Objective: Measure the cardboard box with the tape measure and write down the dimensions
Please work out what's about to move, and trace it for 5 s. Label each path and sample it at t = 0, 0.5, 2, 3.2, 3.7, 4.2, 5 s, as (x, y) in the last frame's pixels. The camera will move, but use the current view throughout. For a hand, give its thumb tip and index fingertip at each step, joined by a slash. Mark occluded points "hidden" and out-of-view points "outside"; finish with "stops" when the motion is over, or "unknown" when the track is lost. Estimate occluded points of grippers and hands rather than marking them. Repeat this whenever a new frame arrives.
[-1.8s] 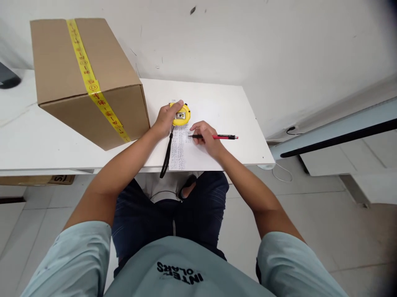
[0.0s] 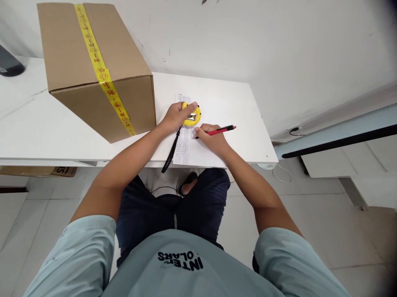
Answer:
yellow tape measure: (191, 116) (192, 116) (193, 116) (160, 190) (168, 186) (188, 187) (170, 229)
red and black pen: (216, 132) (217, 131) (218, 132) (206, 130) stops
cardboard box with yellow tape: (99, 73) (99, 73) (99, 73) (99, 73) (99, 73) (99, 88) (85, 128)
left hand: (199, 101)/(192, 112) (200, 101)/(191, 113) (199, 103)/(190, 114) (165, 202)/(167, 176) (132, 212)/(116, 167) (113, 113)/(99, 61) unknown
right hand: (193, 127)/(202, 139) (193, 128)/(203, 138) (197, 128)/(207, 139) (211, 137)/(209, 117) (161, 196)/(168, 179) (183, 188)/(184, 182) (165, 264)/(177, 187)

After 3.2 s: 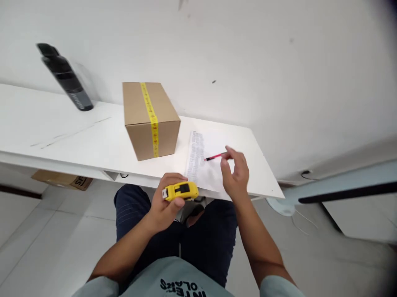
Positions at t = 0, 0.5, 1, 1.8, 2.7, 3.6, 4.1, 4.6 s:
yellow tape measure: (182, 191) (183, 198) (199, 205) (194, 201) (208, 142) (206, 143) (212, 147) (212, 188)
cardboard box with yellow tape: (151, 120) (151, 120) (149, 123) (153, 142) stops
left hand: (186, 199)/(186, 184) (160, 205)/(154, 171) (153, 138)/(151, 108) (153, 222)/(180, 221) (116, 168)/(116, 157) (119, 164)/(121, 158) (110, 165)/(120, 159) (187, 204)/(196, 208)
right hand: (221, 162)/(219, 147) (178, 203)/(183, 193) (195, 204)/(196, 201) (189, 224)/(197, 183) (212, 150)/(218, 130) (210, 150)/(216, 132) (216, 155)/(224, 136) unknown

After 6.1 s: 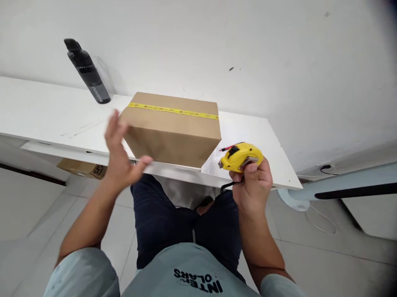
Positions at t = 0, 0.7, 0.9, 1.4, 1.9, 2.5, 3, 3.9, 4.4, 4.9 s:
yellow tape measure: (243, 157) (240, 139) (261, 135) (242, 127) (240, 127) (241, 126) (230, 164) (202, 177) (225, 178) (235, 157)
cardboard box with yellow tape: (172, 130) (172, 130) (172, 130) (172, 130) (172, 130) (172, 130) (172, 130) (167, 127) (176, 130) (177, 140)
right hand: (250, 162)/(245, 158) (246, 147)/(252, 132) (268, 139)/(274, 122) (243, 136)/(251, 115) (242, 133)/(248, 117) (243, 133)/(250, 116) (243, 163)/(234, 144) (210, 172)/(204, 155) (237, 174)/(222, 150) (246, 151)/(231, 138)

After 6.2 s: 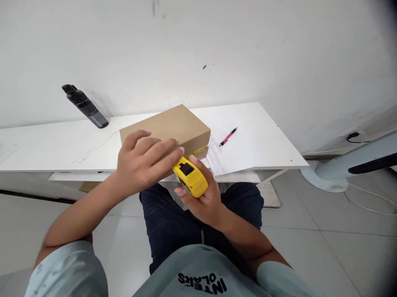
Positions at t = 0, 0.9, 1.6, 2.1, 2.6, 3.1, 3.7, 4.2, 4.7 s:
yellow tape measure: (190, 177) (193, 172) (184, 160) (186, 160) (193, 162) (192, 161) (191, 160) (192, 160) (190, 189)
left hand: (179, 160)/(175, 151) (138, 122)/(144, 121) (141, 128)/(148, 124) (149, 125)/(149, 122) (150, 126)/(148, 129) (150, 127)/(147, 131) (150, 126)/(147, 132) (149, 121)/(146, 123) (151, 159)/(145, 159)
right hand: (173, 194)/(189, 158) (176, 181)/(180, 171) (168, 168)/(174, 160) (170, 168)/(176, 169) (175, 171)/(183, 172) (176, 170)/(186, 177) (173, 168)/(184, 175) (174, 170)/(181, 171) (185, 196)/(193, 175)

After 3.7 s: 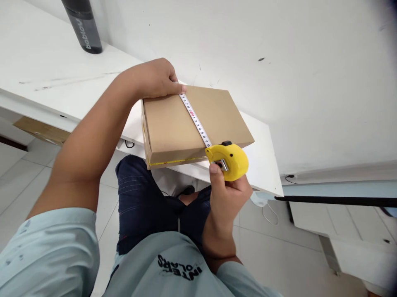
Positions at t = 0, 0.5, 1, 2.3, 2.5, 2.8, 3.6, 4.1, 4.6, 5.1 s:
yellow tape measure: (228, 161) (221, 159) (239, 201) (240, 175) (241, 149) (231, 123) (219, 110) (222, 110) stops
red and black pen: (240, 145) (240, 145) (240, 145) (240, 145) (238, 140) (241, 131) (248, 146) (242, 148) stops
white sheet of paper with handwriting: (254, 161) (254, 161) (254, 161) (254, 161) (243, 152) (240, 150) (222, 146) stops
left hand: (185, 90)/(169, 96) (185, 82)/(173, 83) (227, 151)/(206, 144) (255, 175)/(240, 167) (259, 144)/(243, 144) (245, 119)/(233, 120) (227, 106)/(217, 106) (227, 116)/(226, 108) (225, 121)/(224, 113) (225, 120)/(224, 112)
right hand: (209, 163)/(213, 174) (207, 165)/(208, 168) (210, 199)/(239, 183) (270, 167)/(279, 151) (253, 141)/(250, 133) (248, 140)/(245, 140) (238, 129)/(227, 139) (222, 138)/(225, 151) stops

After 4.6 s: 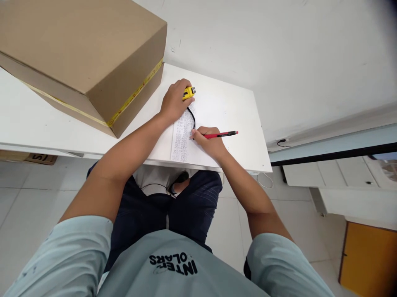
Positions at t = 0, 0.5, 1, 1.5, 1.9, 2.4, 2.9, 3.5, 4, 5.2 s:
yellow tape measure: (188, 93) (188, 92) (187, 91) (187, 89) (189, 90) (187, 91) (188, 91) (179, 109) (166, 197) (180, 203)
red and black pen: (215, 135) (217, 135) (217, 134) (217, 134) (219, 134) (219, 133) (219, 135) (204, 119) (221, 131) (221, 131)
left hand: (194, 103)/(191, 92) (194, 102)/(190, 91) (193, 100)/(189, 89) (193, 86)/(192, 91) (188, 84)/(190, 89) (192, 90)/(192, 90) (193, 94)/(191, 90) (186, 99)/(172, 82) (154, 222)/(156, 184) (157, 190)/(155, 193)
right hand: (191, 130)/(198, 143) (192, 128)/(198, 142) (192, 129)/(202, 143) (193, 129)/(200, 142) (194, 128)/(199, 141) (196, 129)/(200, 141) (195, 126)/(199, 140) (213, 122)/(213, 111) (183, 201)/(177, 157) (181, 238)/(180, 190)

